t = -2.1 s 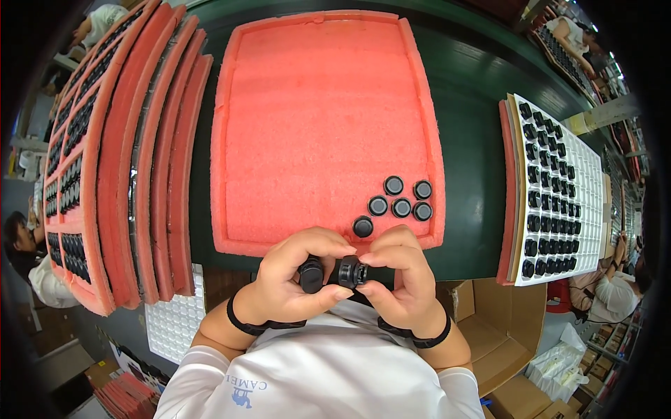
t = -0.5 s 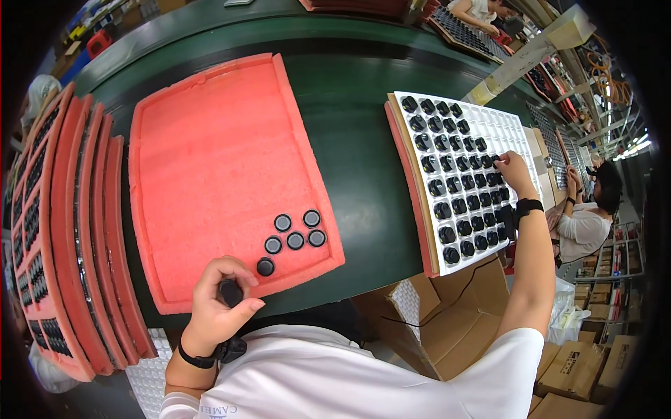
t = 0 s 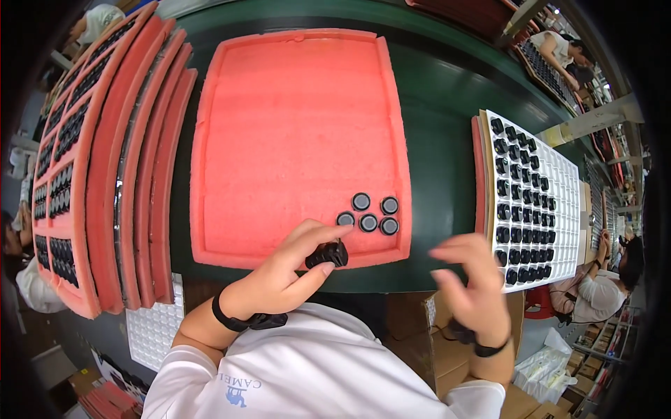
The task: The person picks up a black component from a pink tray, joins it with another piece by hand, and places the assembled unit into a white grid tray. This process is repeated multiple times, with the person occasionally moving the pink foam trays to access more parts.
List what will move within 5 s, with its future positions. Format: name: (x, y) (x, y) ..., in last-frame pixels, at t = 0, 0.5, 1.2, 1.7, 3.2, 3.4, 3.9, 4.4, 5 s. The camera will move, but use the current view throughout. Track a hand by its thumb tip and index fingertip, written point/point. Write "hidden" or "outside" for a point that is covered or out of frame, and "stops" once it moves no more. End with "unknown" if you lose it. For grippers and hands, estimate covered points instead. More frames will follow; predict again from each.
bunch of black plastic bases: (328, 255) (283, 258) (287, 266) (287, 256) (298, 284) (300, 285) (298, 286) (293, 281) (301, 260)
round black cap: (332, 240) (332, 240) (316, 274) (317, 263) (320, 285) (322, 286) (320, 287) (315, 281) (353, 262)
black plastic base: hidden (354, 247) (364, 254) (372, 261) (338, 282) (333, 284) (335, 281) (326, 280) (364, 265)
left hand: (325, 268)/(344, 230) (291, 272)/(302, 236) (307, 283)/(318, 260) (301, 269)/(322, 254) (320, 298)/(318, 267) (320, 300)/(320, 269) (320, 300)/(319, 269) (316, 295)/(312, 262) (317, 282)/(319, 248)
right hand: (442, 267)/(444, 249) (346, 265)/(352, 242) (327, 283)/(328, 266) (384, 263)/(360, 253) (343, 270)/(335, 255) (347, 270)/(337, 255) (342, 271)/(331, 257) (339, 288)/(334, 255) (374, 276)/(382, 254)

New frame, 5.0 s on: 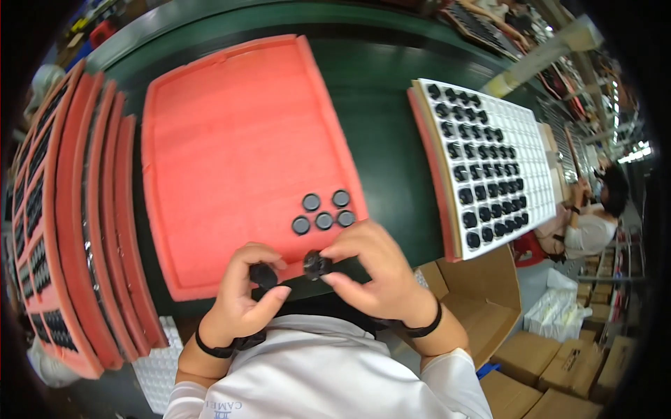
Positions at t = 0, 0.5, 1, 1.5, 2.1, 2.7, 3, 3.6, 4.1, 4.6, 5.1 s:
bunch of black plastic bases: (263, 275) (269, 251) (256, 255) (281, 257) (268, 283) (249, 281) (244, 284) (261, 295) stops
round black cap: (313, 265) (515, 154) (507, 140) hidden hidden hidden hidden hidden hidden hidden hidden
round black cap: (301, 225) (301, 225) (301, 225) (301, 225) (301, 225) (283, 283) (272, 281) (286, 283) stops
black plastic base: (323, 265) (521, 154) (510, 139) hidden hidden hidden hidden hidden hidden hidden hidden
left hand: (285, 292)/(276, 259) (270, 264)/(274, 235) (263, 264)/(266, 238) (289, 264)/(286, 230) (275, 291)/(273, 264) (264, 283)/(272, 265) (269, 295)/(278, 267) (293, 299)/(278, 267) (296, 303)/(281, 272) (296, 307)/(282, 276) (297, 303)/(282, 270)
right hand: (336, 273)/(337, 250) (520, 159)/(524, 154) (509, 142)/(514, 139) (498, 159)/(498, 146) (301, 282)/(297, 265) (294, 286)/(282, 268) (304, 289)/(298, 264) (313, 275)/(297, 254) (308, 271)/(296, 258) stops

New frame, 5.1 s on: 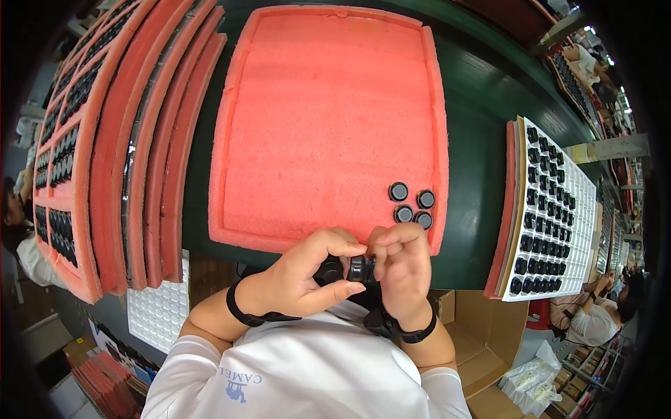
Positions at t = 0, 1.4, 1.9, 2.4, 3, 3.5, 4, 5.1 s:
bunch of black plastic bases: (328, 271) (344, 230) (325, 218) (341, 218) (332, 223) (356, 237) (331, 240) (327, 254)
round black cap: (356, 269) (542, 225) (566, 187) (569, 193) (567, 192) hidden hidden hidden
round black cap: (404, 214) (404, 214) (404, 214) (404, 214) (404, 214) (404, 214) (404, 214) (361, 251)
black plastic base: (370, 269) (551, 226) (570, 187) (571, 192) (570, 192) hidden hidden hidden
black plastic base: hidden hidden hidden hidden hidden hidden (409, 227) (405, 254)
left hand: (357, 289)/(361, 251) (349, 249)/(354, 219) (337, 234)/(344, 208) (338, 231)/(361, 201) (331, 237)/(353, 207) (356, 252)/(370, 216) (337, 252)/(354, 232) (359, 275)/(363, 235)
right hand: (386, 265)/(380, 241) (552, 235)/(557, 225) (569, 188)/(572, 186) (572, 191)/(574, 189) (572, 197)/(569, 191) (432, 272)/(433, 247) (402, 243)/(408, 222) (428, 247)/(398, 237)

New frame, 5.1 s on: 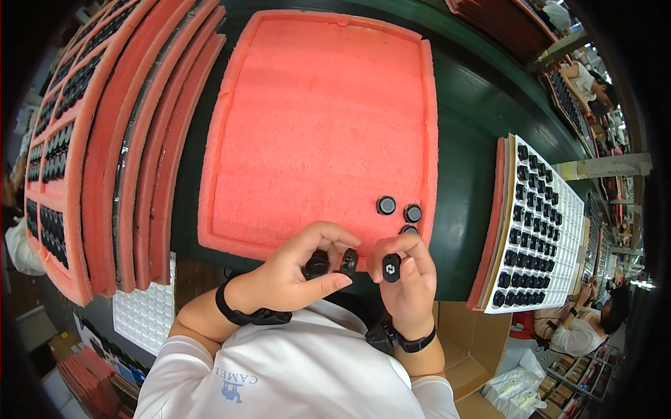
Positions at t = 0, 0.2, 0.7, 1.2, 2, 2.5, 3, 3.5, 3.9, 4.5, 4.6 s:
bunch of black plastic bases: (316, 265) (319, 274) (325, 283) (326, 285) (322, 282) (324, 273) (305, 228) (300, 226) (298, 228) (314, 224) (315, 223)
round black cap: (348, 262) (352, 271) (355, 280) (355, 283) (351, 281) (351, 271) (466, 266) (557, 233) (553, 203) hidden hidden
black plastic base: (391, 268) (363, 272) (368, 281) (377, 283) (363, 281) (365, 273) (486, 273) (565, 235) (560, 204) hidden hidden
left hand: (346, 286)/(351, 248) (348, 292)/(352, 254) (349, 298)/(358, 265) (351, 303)/(361, 271) (346, 299)/(355, 265) (351, 296)/(358, 256) (326, 232)/(325, 217) (319, 224)/(319, 219) (316, 228)/(316, 223) (313, 228)/(319, 210) (313, 228)/(318, 208)
right hand: (414, 262)/(385, 251) (379, 279)/(376, 257) (386, 272)/(375, 258) (382, 277)/(372, 258) (389, 289)/(372, 255) (358, 285)/(371, 259) (478, 282)/(493, 269) (562, 238)/(567, 238) (558, 206)/(562, 206) (571, 221)/(574, 218) (569, 234)/(572, 229)

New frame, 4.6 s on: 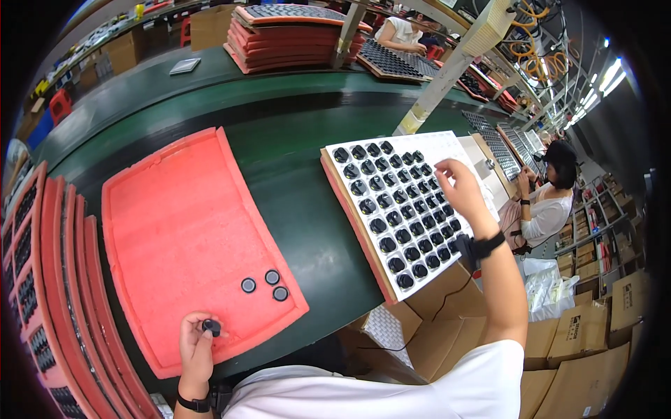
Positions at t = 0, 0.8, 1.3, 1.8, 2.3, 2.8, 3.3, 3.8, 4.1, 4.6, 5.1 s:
bunch of black plastic bases: (211, 327) (246, 366) (207, 361) (220, 362) (214, 363) (212, 358) (225, 365) (231, 370) (231, 372) (222, 372) (221, 358)
round black cap: (280, 293) (280, 293) (280, 295) (240, 353) (233, 354) (229, 351) (244, 355) (246, 361) (250, 365) (241, 364) (241, 349)
black plastic base: hidden (272, 359) (265, 353) (257, 346) (249, 338) (251, 341) (248, 350) (249, 356) (256, 360) (245, 361) (247, 347)
left hand: (211, 331)/(207, 316) (246, 369)/(242, 352) (212, 359)/(215, 353) (238, 361)/(240, 342) (237, 371)/(225, 340) (235, 366)/(220, 339) (252, 366)/(232, 344) (257, 373)/(236, 352) (258, 374)/(237, 354) (250, 375)/(229, 355) (247, 363)/(229, 336)
right hand: (436, 175)/(437, 169) (281, 364)/(274, 352) (285, 293)/(279, 284) (247, 359)/(236, 346) (255, 328)/(238, 327) (256, 327)/(243, 331) (251, 350)/(243, 337) (259, 344)/(245, 341) (255, 346)/(243, 341) (254, 367)/(243, 343) (251, 358)/(245, 336)

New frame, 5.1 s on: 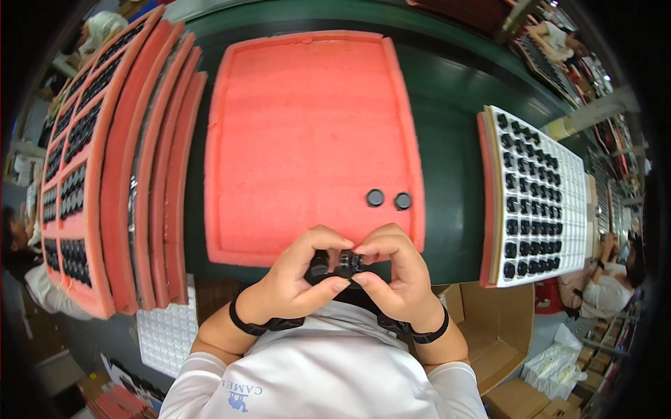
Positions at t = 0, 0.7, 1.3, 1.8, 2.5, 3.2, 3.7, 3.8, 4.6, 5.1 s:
bunch of black plastic bases: (318, 266) (312, 215) (312, 219) (325, 220) (331, 247) (306, 252) (304, 258) (305, 261) (312, 274) (315, 277)
round black cap: (347, 264) (563, 181) (541, 144) hidden hidden hidden hidden hidden hidden hidden
round black cap: (374, 197) (374, 197) (374, 197) (374, 197) (374, 197) (332, 260) (331, 257) (331, 262) (339, 275) (341, 278)
black plastic base: (358, 264) (567, 181) (544, 143) hidden hidden hidden hidden hidden hidden hidden
black plastic base: hidden hidden hidden hidden (351, 249) (357, 254) (363, 259) (369, 259) (346, 273) (348, 273)
left hand: (344, 283)/(343, 243) (318, 221)/(318, 200) (318, 229)/(320, 211) (327, 231)/(336, 207) (333, 260)/(333, 233) (322, 256)/(332, 246) (329, 275)/(330, 241) (332, 281)/(327, 244) (342, 292)/(333, 262) (340, 295)/(335, 263)
right hand: (356, 279)/(363, 250) (566, 187)/(570, 180) (544, 148)/(548, 144) (555, 160)/(554, 149) (351, 258)/(354, 238) (338, 273)/(335, 250) (380, 251)/(359, 241) (382, 253)/(363, 242) (353, 270)/(349, 256) (367, 263)/(356, 251)

